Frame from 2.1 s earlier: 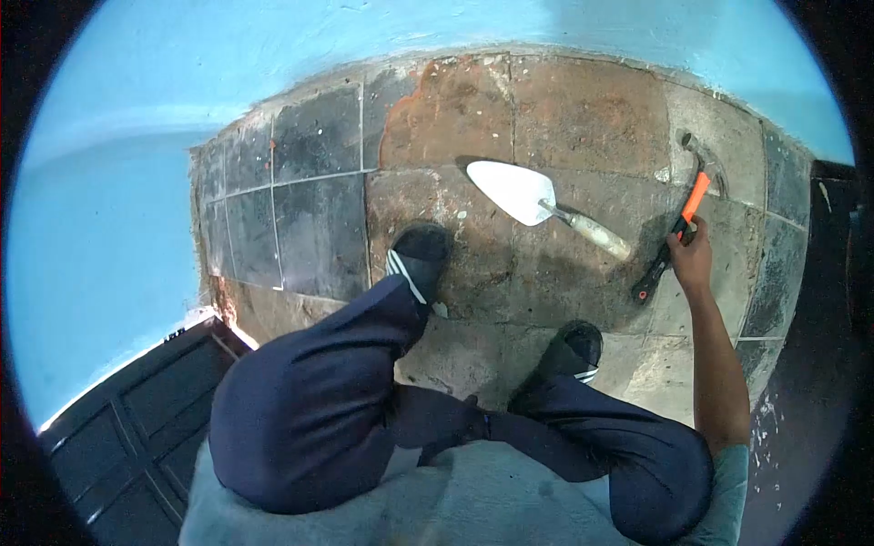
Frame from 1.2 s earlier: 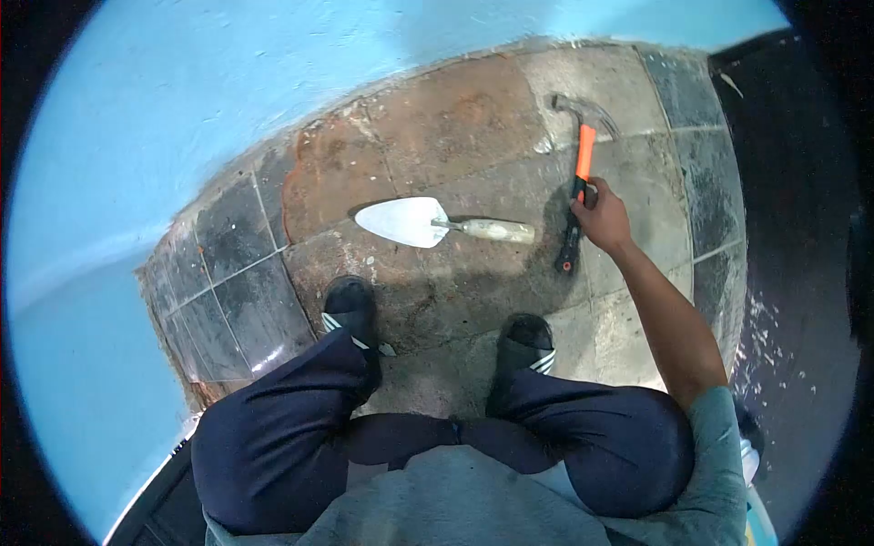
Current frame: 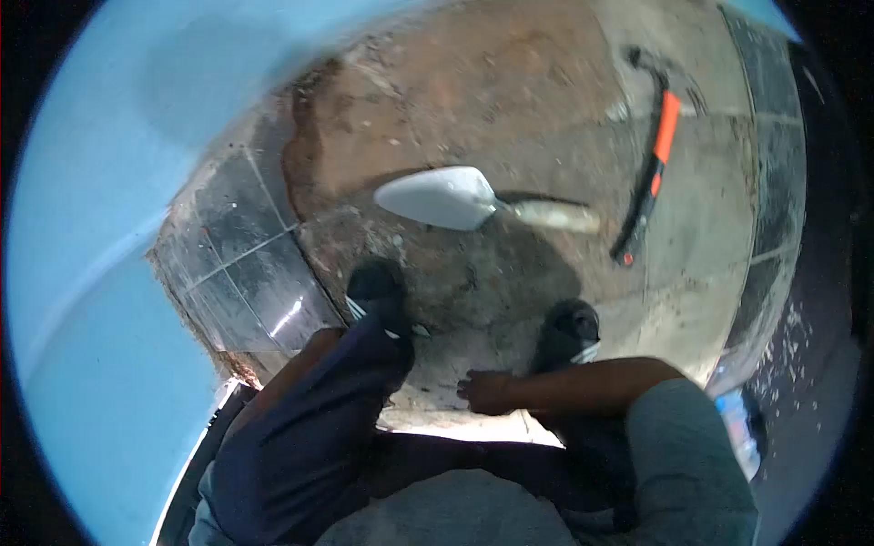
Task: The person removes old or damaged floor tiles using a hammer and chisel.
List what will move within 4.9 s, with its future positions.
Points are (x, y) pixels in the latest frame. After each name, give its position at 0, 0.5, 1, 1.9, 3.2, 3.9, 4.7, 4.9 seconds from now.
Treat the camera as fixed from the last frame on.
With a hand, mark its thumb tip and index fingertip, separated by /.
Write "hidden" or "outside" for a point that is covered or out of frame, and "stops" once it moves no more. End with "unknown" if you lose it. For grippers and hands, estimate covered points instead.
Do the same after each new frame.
claw hammer with orange and black handle: (660, 161) (660, 161) (660, 161) (663, 157) (368, 225) (284, 295) (294, 334) (385, 192)
metal chisel with round hand guard: (478, 399) (462, 393) (293, 264) (254, 164) (241, 117) (257, 114) (256, 107) (238, 109)
left hand: (353, 329)/(349, 332) (369, 307)/(361, 311) (363, 257)/(339, 197) (295, 152)/(285, 126) (263, 105)/(259, 82) (277, 114)/(272, 87) (275, 108)/(270, 84) (232, 124)/(250, 92)
right hand: (491, 410)/(480, 406) (479, 406)/(479, 397) (347, 274)/(312, 243) (643, 173)/(669, 152) (337, 244)/(347, 191) (299, 301)/(272, 262) (309, 313)/(283, 283) (384, 214)/(384, 177)

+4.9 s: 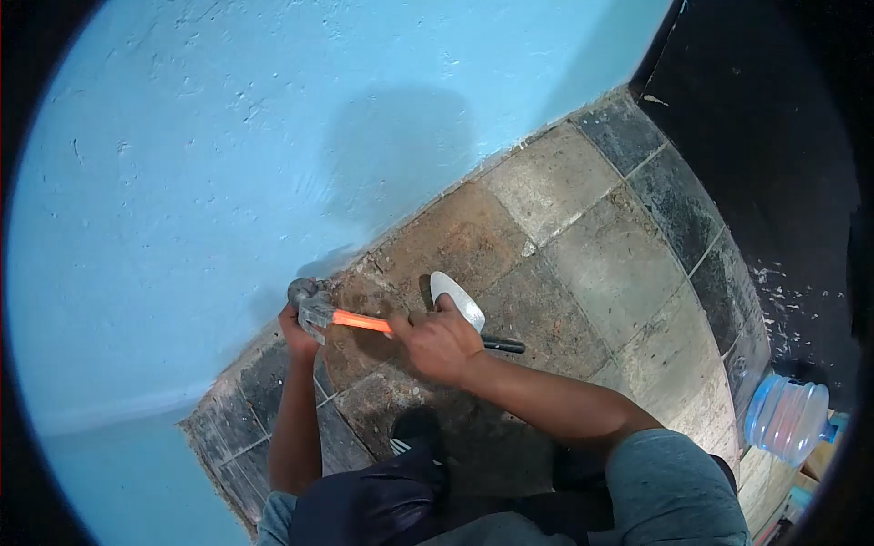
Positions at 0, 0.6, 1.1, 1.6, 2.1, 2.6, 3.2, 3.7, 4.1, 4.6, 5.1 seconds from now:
claw hammer with orange and black handle: (402, 329) (396, 328) (423, 294) (411, 299) (423, 324) (406, 348) (464, 292) (443, 319) (447, 317) (432, 334) (451, 292)
metal chisel with round hand guard: (305, 296) (302, 300) (377, 333) (354, 313) (353, 302) (351, 298) (346, 290) (365, 305) (359, 298) (351, 296) (347, 292)
left hand: (299, 306)/(307, 288) (316, 303)/(314, 295) (375, 353)/(384, 321) (370, 331)/(368, 301) (369, 313)/(367, 292) (369, 309)/(366, 286) (362, 291)/(356, 276) (380, 314)/(383, 293) (372, 311)/(376, 290) (365, 306)/(365, 285) (361, 303)/(358, 281)
right hand: (403, 342)/(400, 322) (387, 333)/(399, 324) (430, 281)/(445, 277) (430, 276)/(436, 290) (439, 306)/(444, 321) (418, 340)/(428, 341) (481, 276)/(486, 270) (450, 312)/(455, 296) (455, 297)/(458, 299) (455, 308)/(455, 321) (494, 258)/(486, 270)

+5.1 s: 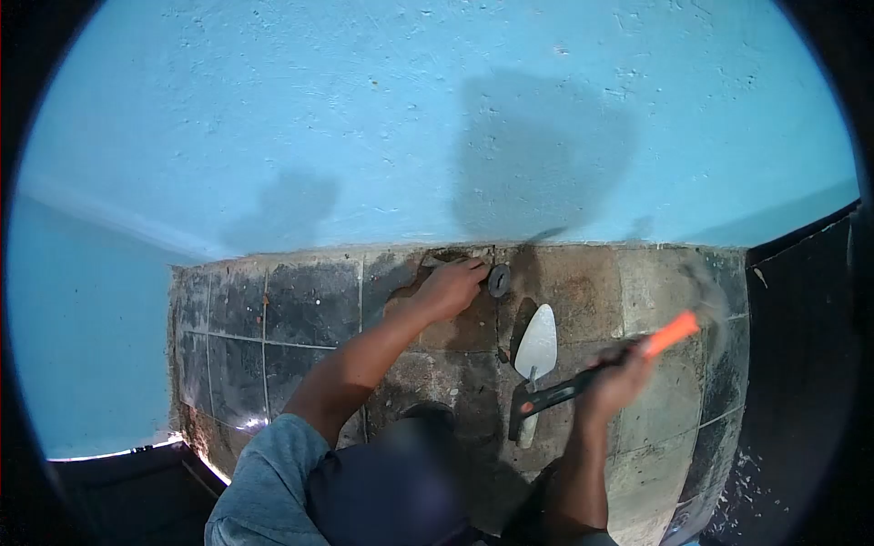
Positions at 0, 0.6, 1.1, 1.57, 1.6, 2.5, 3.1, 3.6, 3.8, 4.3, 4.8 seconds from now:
claw hammer with orange and black handle: (631, 355) (550, 366) (564, 359) (604, 342) (607, 341) (547, 358) (536, 367) (540, 366) (541, 366) (655, 340) (564, 357)
metal chisel with round hand guard: (467, 272) (467, 282) (464, 280) (467, 273) (467, 273) (467, 273) (467, 282) (474, 291) (468, 281) stops
left hand: (474, 290)/(483, 269) (473, 303)/(483, 285) (474, 295)/(482, 279) (479, 286)/(482, 268) (479, 286)/(482, 267) (480, 284)/(481, 265) (480, 295)/(485, 276) (483, 309)/(493, 291) (479, 296)/(489, 278) (482, 290)/(486, 270) (484, 290)/(485, 274)
right hand: (650, 342)/(633, 345) (548, 353)/(542, 356) (560, 346)/(557, 350) (603, 328)/(593, 331) (610, 326)/(599, 327) (541, 345)/(549, 345) (533, 347)/(527, 351) (537, 345)/(533, 341) (539, 344)/(535, 340) (672, 316)/(660, 327) (568, 334)/(557, 345)

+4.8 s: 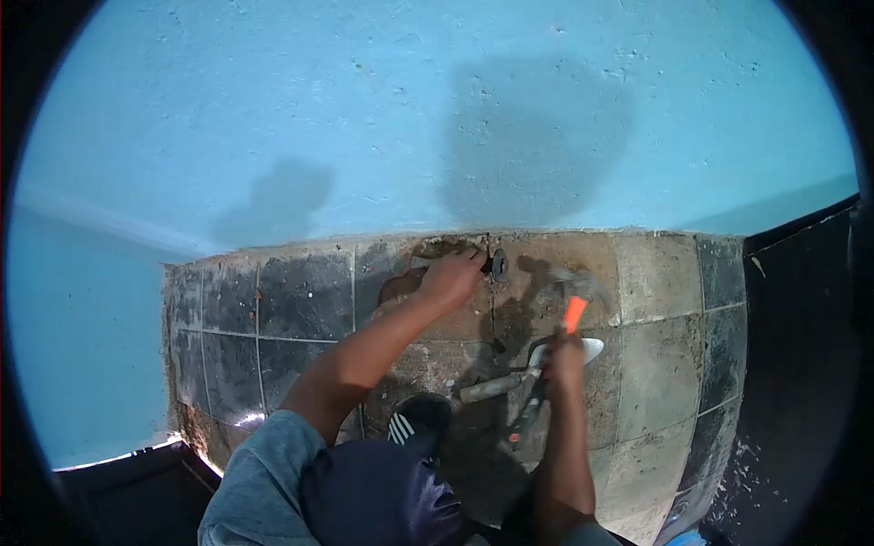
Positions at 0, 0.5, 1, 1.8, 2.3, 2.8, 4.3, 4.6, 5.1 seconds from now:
claw hammer with orange and black handle: (561, 347) (532, 340) (553, 346) (577, 361) (583, 361) (491, 387) (556, 359) (508, 372) (497, 375)
metal chisel with round hand guard: (464, 265) (465, 267) (466, 287) (458, 292) (458, 289) (400, 276) (438, 288) stops
left hand: (479, 279)/(479, 262) (480, 281)/(482, 262) (480, 305)/(486, 283) (467, 308)/(478, 288) (468, 305)/(476, 284) (407, 289)/(416, 272) (443, 305)/(454, 285) stops
right hand: (565, 323)/(554, 334) (542, 323)/(536, 330) (566, 323)/(548, 325) (594, 351)/(569, 362) (607, 351)/(581, 359) (492, 372)/(484, 390) (566, 348)/(545, 362) (510, 358)/(496, 371) (492, 364)/(487, 373)

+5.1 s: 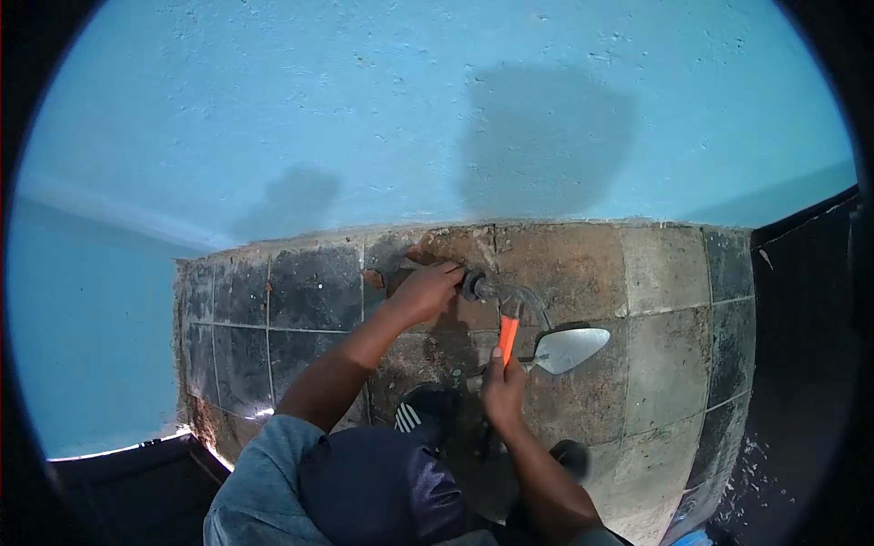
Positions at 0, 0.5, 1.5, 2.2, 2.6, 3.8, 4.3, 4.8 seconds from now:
claw hammer with orange and black handle: (503, 363) (554, 345) (509, 362) (511, 363) (562, 344) (599, 366) (541, 353) (620, 326)
metal chisel with round hand guard: (444, 276) (443, 305) (440, 279) (443, 278) (437, 304) (425, 299) (429, 312) (434, 318)
left hand: (454, 291)/(460, 275) (448, 322)/(463, 306) (453, 294)/(458, 277) (453, 294)/(458, 272) (446, 323)/(454, 305) (430, 316)/(441, 295) (439, 329)/(451, 311) (442, 335)/(449, 312)
right hand: (498, 351)/(492, 361) (555, 327)/(541, 346) (506, 346)/(497, 367) (509, 344)/(500, 364) (569, 323)/(555, 344) (621, 360)/(585, 362) (535, 338)/(530, 356) (611, 314)/(613, 328)

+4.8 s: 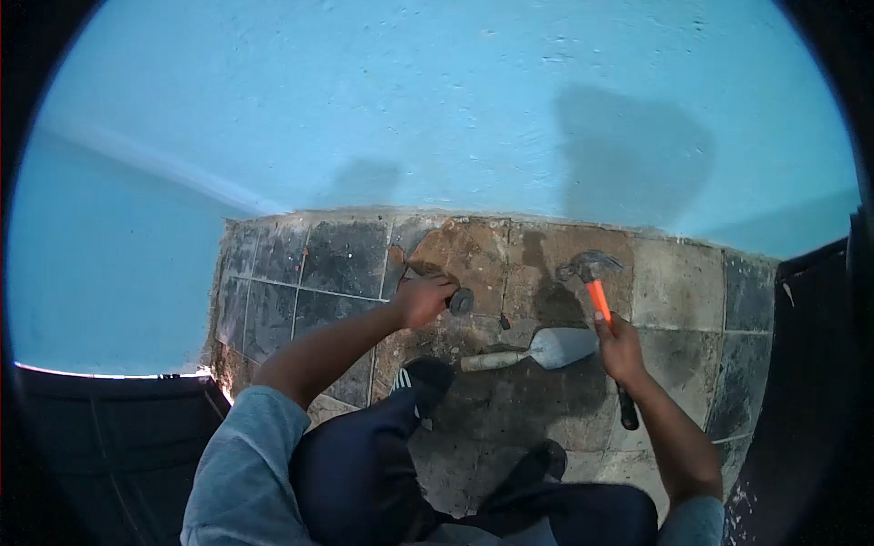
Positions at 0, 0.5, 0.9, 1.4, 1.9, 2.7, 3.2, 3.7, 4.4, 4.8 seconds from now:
claw hammer with orange and black handle: (608, 328) (602, 346) (572, 333) (505, 355) (522, 354) (506, 359) (533, 368) (481, 367) (481, 374) (513, 370)
metal chisel with round hand guard: (438, 293) (450, 256) (453, 278) (440, 275) (439, 274) (446, 295) (436, 285) (437, 286) (437, 286) (453, 319)
left hand: (442, 309)/(453, 290) (454, 275)/(454, 262) (472, 288)/(476, 271) (465, 293)/(464, 271) (463, 290)/(464, 272) (461, 311)/(469, 297) (457, 299)/(460, 284) (457, 302)/(459, 285) (455, 301)/(462, 283) (463, 336)/(480, 313)
right hand: (598, 313)/(603, 330) (593, 326)/(590, 350) (578, 305)/(564, 328) (521, 340)/(500, 350) (548, 341)/(520, 349) (522, 343)/(502, 354) (558, 363)/(526, 366) (489, 352)/(471, 365) (487, 355)/(473, 368) (531, 351)/(511, 361)

